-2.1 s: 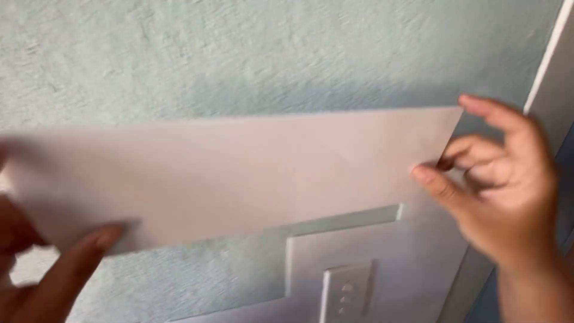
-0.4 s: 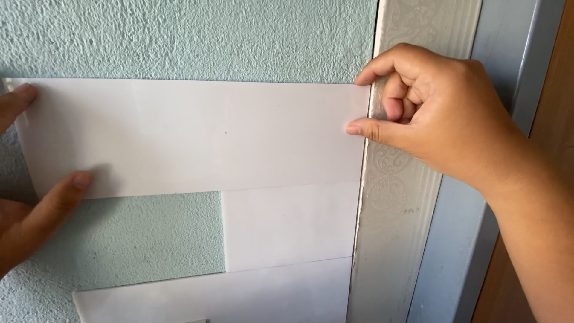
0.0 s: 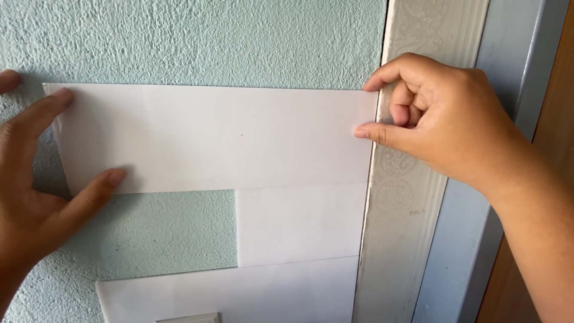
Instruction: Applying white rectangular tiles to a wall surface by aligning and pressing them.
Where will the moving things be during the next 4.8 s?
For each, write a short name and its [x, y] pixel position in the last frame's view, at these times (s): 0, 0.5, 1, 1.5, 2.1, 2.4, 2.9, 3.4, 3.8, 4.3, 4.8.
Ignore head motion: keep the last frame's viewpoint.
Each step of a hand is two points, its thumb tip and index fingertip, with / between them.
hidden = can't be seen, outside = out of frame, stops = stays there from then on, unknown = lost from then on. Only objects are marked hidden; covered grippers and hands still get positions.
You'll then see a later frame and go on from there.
long white rectangular tile: [218, 138] [225, 137] [238, 137] [240, 136] [243, 137] [243, 135] [232, 137] [228, 136] [228, 136] [234, 136] [234, 135]
left hand: [115, 173]/[59, 95] [131, 163]/[67, 97] [137, 166]/[73, 93] [132, 161]/[143, 146] [142, 185]/[127, 146] [248, 218]/[266, 195] [261, 221]/[267, 190] [259, 224]/[257, 189] [258, 222]/[256, 187] [260, 222]/[250, 179] [261, 222]/[253, 188]
right hand: [360, 135]/[373, 97] [364, 134]/[378, 96] [372, 134]/[384, 92] [342, 164]/[299, 171] [311, 213]/[292, 182] [309, 220]/[295, 181] [356, 193]/[358, 168] [354, 190]/[360, 165] [350, 189]/[361, 171] [351, 189]/[362, 171] [356, 192]/[364, 178]

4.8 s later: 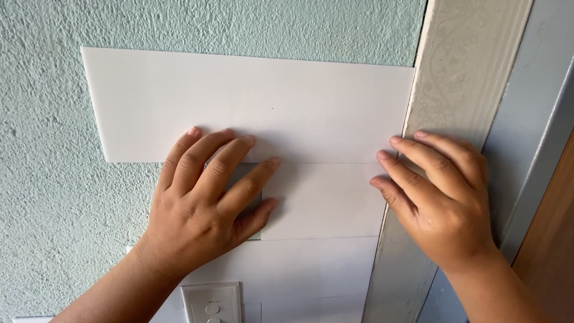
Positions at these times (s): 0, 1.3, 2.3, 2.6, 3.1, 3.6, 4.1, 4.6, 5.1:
long white rectangular tile: [253, 109] [246, 110] [243, 111] [241, 112] [241, 114] [242, 113] [244, 111] [253, 110] [255, 109]
left hand: [278, 197]/[270, 163] [275, 196]/[267, 156] [275, 196]/[266, 155] [275, 198]/[266, 155] [272, 198]/[264, 155] [272, 196]/[264, 154] [273, 196]/[260, 148] [273, 195]/[264, 159] [275, 195]/[262, 159]
right hand: [374, 173]/[384, 158] [373, 176]/[393, 153] [372, 175]/[391, 153] [371, 175]/[389, 154] [370, 175]/[387, 152] [370, 175]/[390, 153] [371, 174]/[391, 153] [374, 172]/[394, 152] [377, 173]/[396, 152]

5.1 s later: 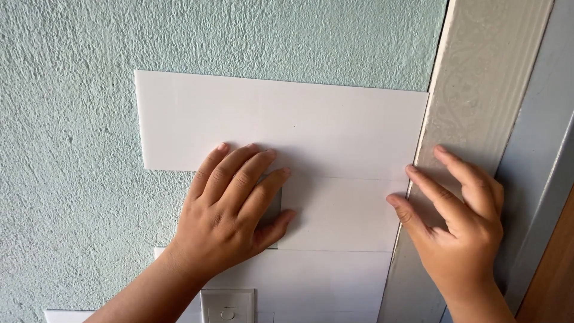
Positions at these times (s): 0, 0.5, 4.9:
left hand: [294, 208]/[283, 174] [294, 208]/[293, 177] [342, 213]/[356, 156]

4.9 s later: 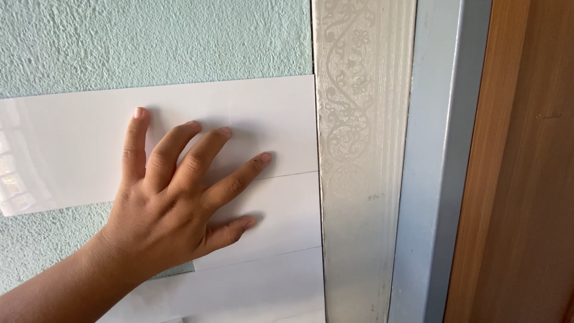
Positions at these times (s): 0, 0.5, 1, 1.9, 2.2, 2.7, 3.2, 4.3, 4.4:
left hand: [263, 220]/[265, 156] [264, 221]/[265, 157] [265, 222]/[269, 158] [261, 223]/[264, 154] [260, 224]/[264, 154] [262, 223]/[262, 154] [263, 223]/[263, 155] [261, 219]/[236, 160] [261, 218]/[235, 160]

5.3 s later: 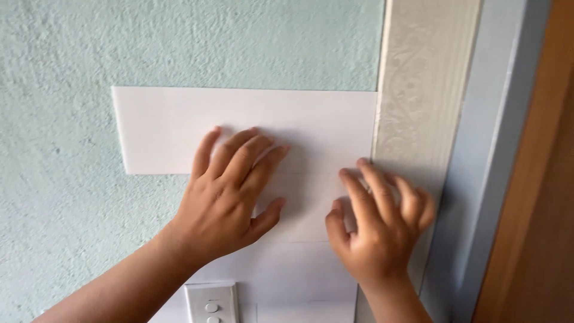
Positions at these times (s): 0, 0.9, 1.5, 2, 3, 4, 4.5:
long white rectangular tile: [246, 132] [254, 130] [249, 131] [255, 129] [125, 191] [143, 207] [136, 207]
left hand: [282, 197]/[285, 151] [274, 207]/[247, 153] [270, 207]/[242, 152] [271, 206]/[244, 151] [120, 265]/[104, 211] [125, 260]/[94, 224] [123, 256]/[80, 210]
right hand: [345, 198]/[345, 177] [346, 203]/[351, 176] [340, 205]/[344, 176] [340, 206]/[355, 171] [210, 268]/[222, 228] [256, 249]/[263, 215] [255, 251]/[251, 212]

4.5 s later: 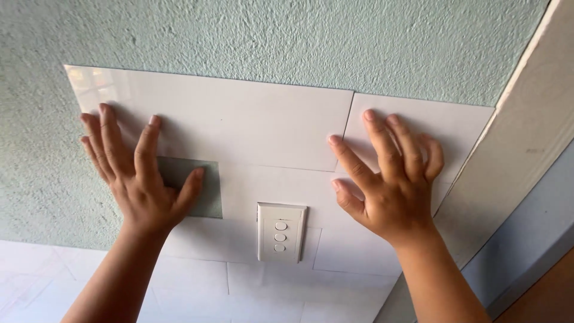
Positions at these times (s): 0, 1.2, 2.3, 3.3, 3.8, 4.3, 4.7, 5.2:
long white rectangular tile: [215, 121] [221, 121] [221, 122] [223, 121] [227, 120] [225, 121] stops
left hand: [201, 170]/[156, 119] [207, 167]/[160, 117] [208, 168]/[161, 119] [208, 167]/[163, 117] [210, 167]/[165, 118] [274, 207]/[257, 156] [320, 180]/[321, 157] [320, 175]/[329, 142]
right hand: [335, 182]/[334, 141] [340, 179]/[344, 140] [343, 181]/[347, 146] [342, 181]/[347, 146] [344, 180]/[351, 146] [342, 181]/[346, 147] [357, 181]/[361, 171] [354, 180]/[356, 145]

